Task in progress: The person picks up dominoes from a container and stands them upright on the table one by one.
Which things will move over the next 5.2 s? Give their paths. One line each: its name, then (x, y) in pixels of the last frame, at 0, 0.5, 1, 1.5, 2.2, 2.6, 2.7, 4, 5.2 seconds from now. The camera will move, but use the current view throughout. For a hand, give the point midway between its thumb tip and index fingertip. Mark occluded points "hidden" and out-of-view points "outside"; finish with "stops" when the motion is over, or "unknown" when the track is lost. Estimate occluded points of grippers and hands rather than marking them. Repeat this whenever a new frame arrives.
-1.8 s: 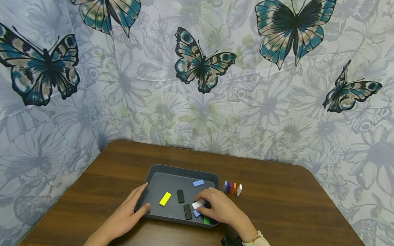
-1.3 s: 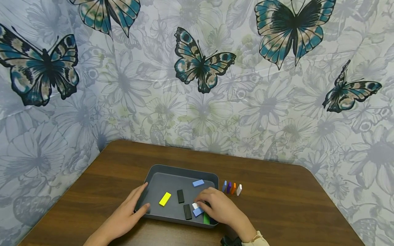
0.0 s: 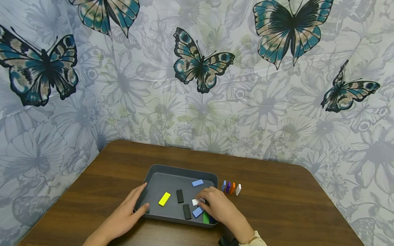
white domino: (198, 202) (197, 201) (197, 201) (196, 200) (199, 197) (201, 195) (203, 194) (225, 184) (241, 181)
right hand: (196, 204) (196, 204) (196, 204) (195, 203) (197, 199) (200, 197) (202, 196) (225, 186) (241, 183)

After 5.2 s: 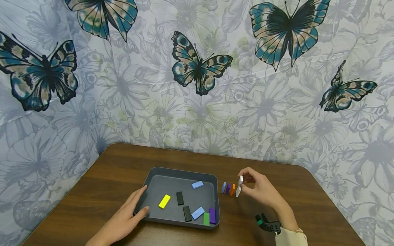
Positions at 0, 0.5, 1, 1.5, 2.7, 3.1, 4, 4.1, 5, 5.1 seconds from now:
white domino: (241, 182) (246, 183) (247, 187) (244, 191) stops
right hand: (240, 184) (246, 184) (247, 189) (245, 192) (243, 194) (243, 195) (243, 194) (242, 195) (241, 185) (240, 184)

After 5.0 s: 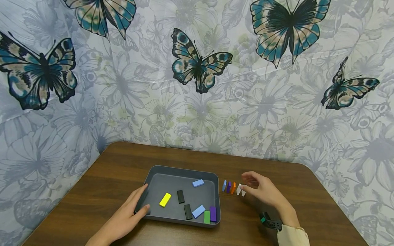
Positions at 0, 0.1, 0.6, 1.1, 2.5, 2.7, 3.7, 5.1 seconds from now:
light blue domino: (199, 211) (199, 211) (199, 211) (199, 211) (199, 211) (199, 211) (198, 212) (198, 201)
right hand: (242, 184) (241, 182) (236, 181) (225, 187) (203, 205) (200, 208) (196, 215) (197, 204)

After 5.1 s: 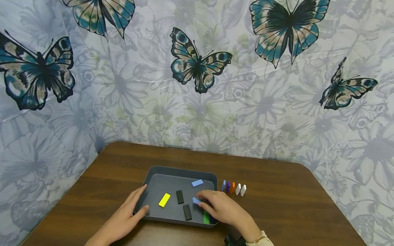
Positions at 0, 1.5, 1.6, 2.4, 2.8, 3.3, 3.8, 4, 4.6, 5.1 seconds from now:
light blue domino: (198, 202) (198, 200) (199, 199) (206, 191) (210, 188) (213, 186) (218, 184) (221, 183) (228, 180) (234, 179)
right hand: (196, 204) (197, 202) (197, 202) (204, 194) (207, 192) (211, 190) (217, 188) (220, 188) (228, 184) (233, 183)

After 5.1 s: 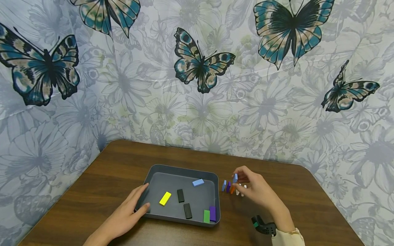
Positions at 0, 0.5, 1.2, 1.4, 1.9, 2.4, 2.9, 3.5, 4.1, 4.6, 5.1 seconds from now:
light blue domino: (235, 178) (241, 178) (247, 179) (250, 179) (253, 183) (253, 187) (251, 190) (249, 191) stops
right hand: (235, 183) (240, 183) (247, 183) (249, 183) (252, 186) (252, 190) (250, 193) (248, 194) (247, 195) (248, 194) (249, 187)

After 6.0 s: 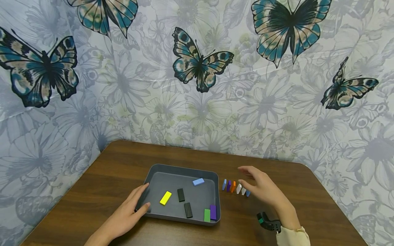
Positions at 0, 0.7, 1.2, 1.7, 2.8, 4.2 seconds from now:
right hand: (239, 177) (222, 185) (206, 194) (194, 203) (188, 207) (187, 210)

